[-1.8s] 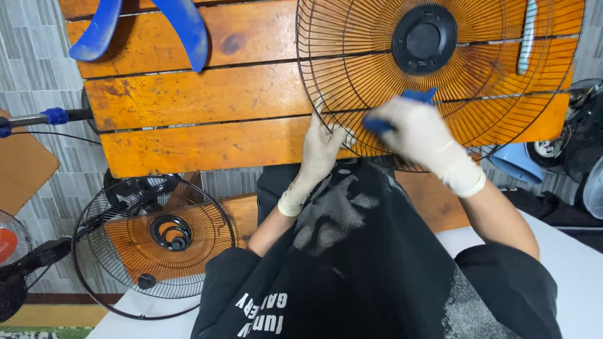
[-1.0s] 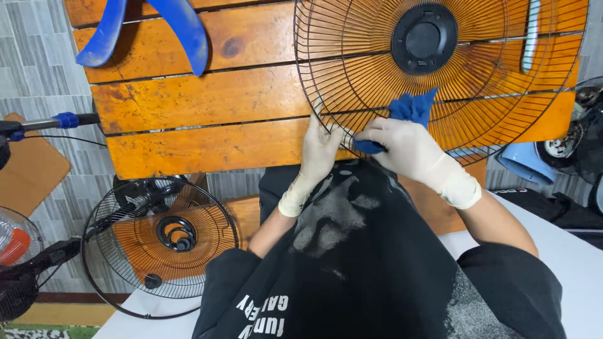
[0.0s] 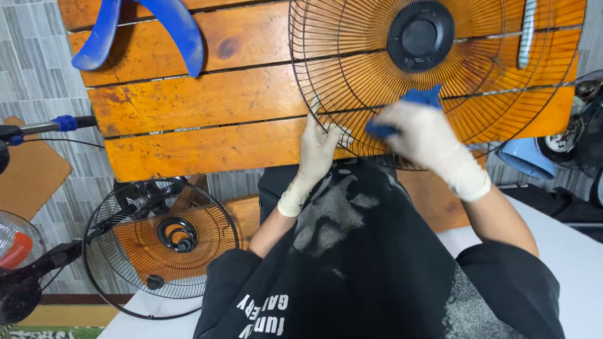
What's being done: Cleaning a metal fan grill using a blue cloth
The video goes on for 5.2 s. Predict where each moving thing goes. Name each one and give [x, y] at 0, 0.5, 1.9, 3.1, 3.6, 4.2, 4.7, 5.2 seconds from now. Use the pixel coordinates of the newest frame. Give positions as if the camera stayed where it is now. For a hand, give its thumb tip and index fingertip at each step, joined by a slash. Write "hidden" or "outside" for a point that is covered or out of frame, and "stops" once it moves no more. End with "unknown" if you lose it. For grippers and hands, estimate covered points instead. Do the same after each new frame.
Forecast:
left hand: [337, 126]/[311, 96] [341, 124]/[316, 91] [346, 125]/[314, 97] [337, 126]/[310, 94] [336, 124]/[311, 96] [334, 129]/[310, 105] stops
right hand: [384, 132]/[375, 125] [375, 149]/[363, 143] [376, 142]/[363, 135] [396, 125]/[384, 115] [376, 145]/[366, 137] [384, 144]/[374, 131] [395, 123]/[388, 116] [382, 152]/[372, 145]

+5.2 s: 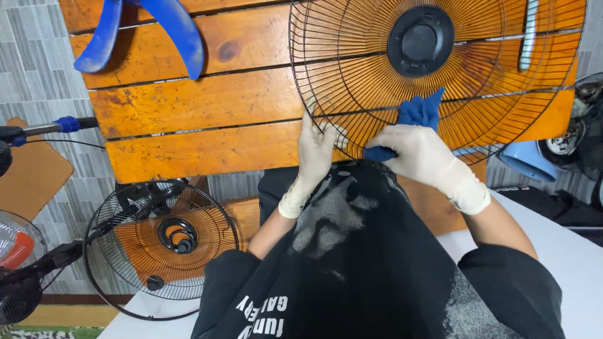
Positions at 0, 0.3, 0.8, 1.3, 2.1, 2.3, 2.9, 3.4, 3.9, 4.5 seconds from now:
blue cloth: [413, 117] [413, 115] [412, 109] [421, 114] [419, 113] [416, 112] [404, 118] [399, 107] [404, 118] [409, 118]
left hand: [332, 133]/[306, 111] [330, 132]/[306, 108] [331, 132]/[305, 109] [330, 133]/[307, 111] [338, 124]/[310, 100] [352, 129]/[320, 97] [334, 132]/[310, 105] [333, 131]/[309, 105] [333, 132]/[309, 112] [333, 130]/[307, 107]
right hand: [380, 155]/[370, 148] [380, 153]/[367, 146] [390, 130]/[381, 122] [388, 150]/[376, 141] [381, 145]/[372, 141] [373, 140]/[363, 138] [368, 149]/[354, 140] [389, 118]/[375, 109] [372, 144]/[359, 135] [374, 149]/[358, 140]

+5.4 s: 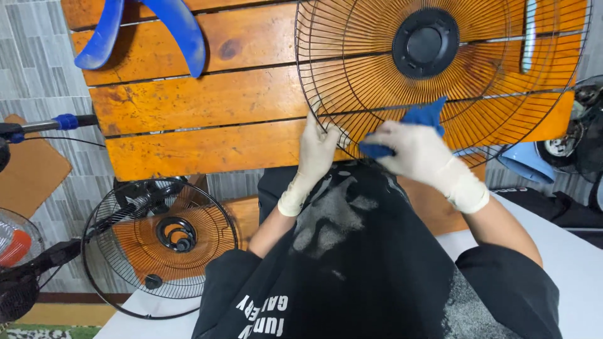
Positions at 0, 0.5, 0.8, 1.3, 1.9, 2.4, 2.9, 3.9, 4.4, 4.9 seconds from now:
right hand: [379, 147]/[370, 138] [395, 124]/[390, 112] [391, 128]/[384, 115] [382, 154]/[374, 147] [384, 151]/[372, 143] [390, 117]/[383, 108] [371, 140]/[364, 134] [391, 119]/[381, 113] [383, 151]/[370, 143] [392, 133]/[382, 124]

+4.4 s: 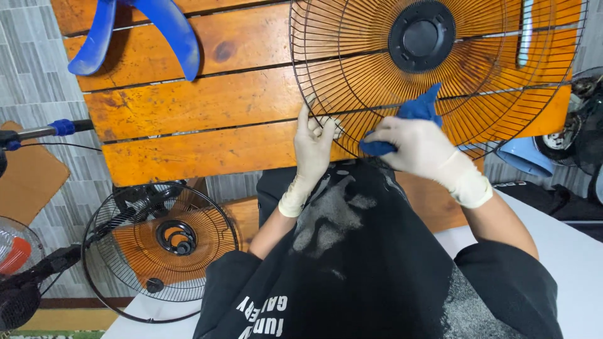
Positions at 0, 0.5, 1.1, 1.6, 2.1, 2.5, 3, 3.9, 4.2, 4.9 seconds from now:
blue cloth: [413, 114] [413, 109] [415, 112] [424, 113] [416, 113] [408, 110] [397, 111] [405, 112] [405, 116] [401, 112]
right hand: [379, 151]/[366, 142] [388, 133]/[378, 123] [400, 124]/[393, 115] [389, 148]/[378, 142] [397, 133]/[388, 123] [381, 124]/[374, 113] [376, 116]/[365, 111] [367, 141]/[354, 134] [375, 140]/[359, 134] [387, 131]/[371, 118]

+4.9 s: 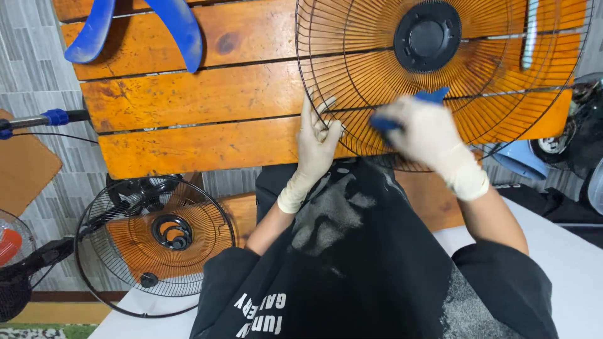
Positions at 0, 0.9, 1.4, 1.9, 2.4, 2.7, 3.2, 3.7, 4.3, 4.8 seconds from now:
blue cloth: [407, 110] [420, 109] [419, 109] [412, 114] [416, 112] [419, 113] [414, 118] [429, 121] [429, 119] [419, 120]
right hand: [392, 129]/[377, 116] [392, 143]/[375, 135] [390, 146]/[381, 135] [396, 131]/[391, 120] [375, 145]/[367, 139] [381, 151]/[374, 147] [398, 124]/[393, 116] [414, 136]/[408, 129] [390, 158]/[384, 152] [409, 125]/[403, 118]

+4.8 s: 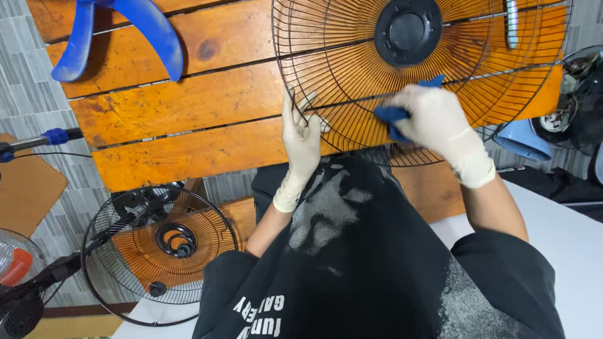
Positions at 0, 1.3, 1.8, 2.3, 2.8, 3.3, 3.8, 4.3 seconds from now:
blue cloth: [402, 109] [384, 105] [386, 102] [377, 104] [388, 101] [390, 101] [381, 103] [388, 102]
right hand: [393, 115]/[386, 109] [365, 116]/[353, 108] [358, 139]/[346, 130] [366, 110]/[357, 94] [364, 133]/[348, 121] [358, 134]/[349, 123] [372, 116]/[363, 101] [370, 127]/[357, 116]

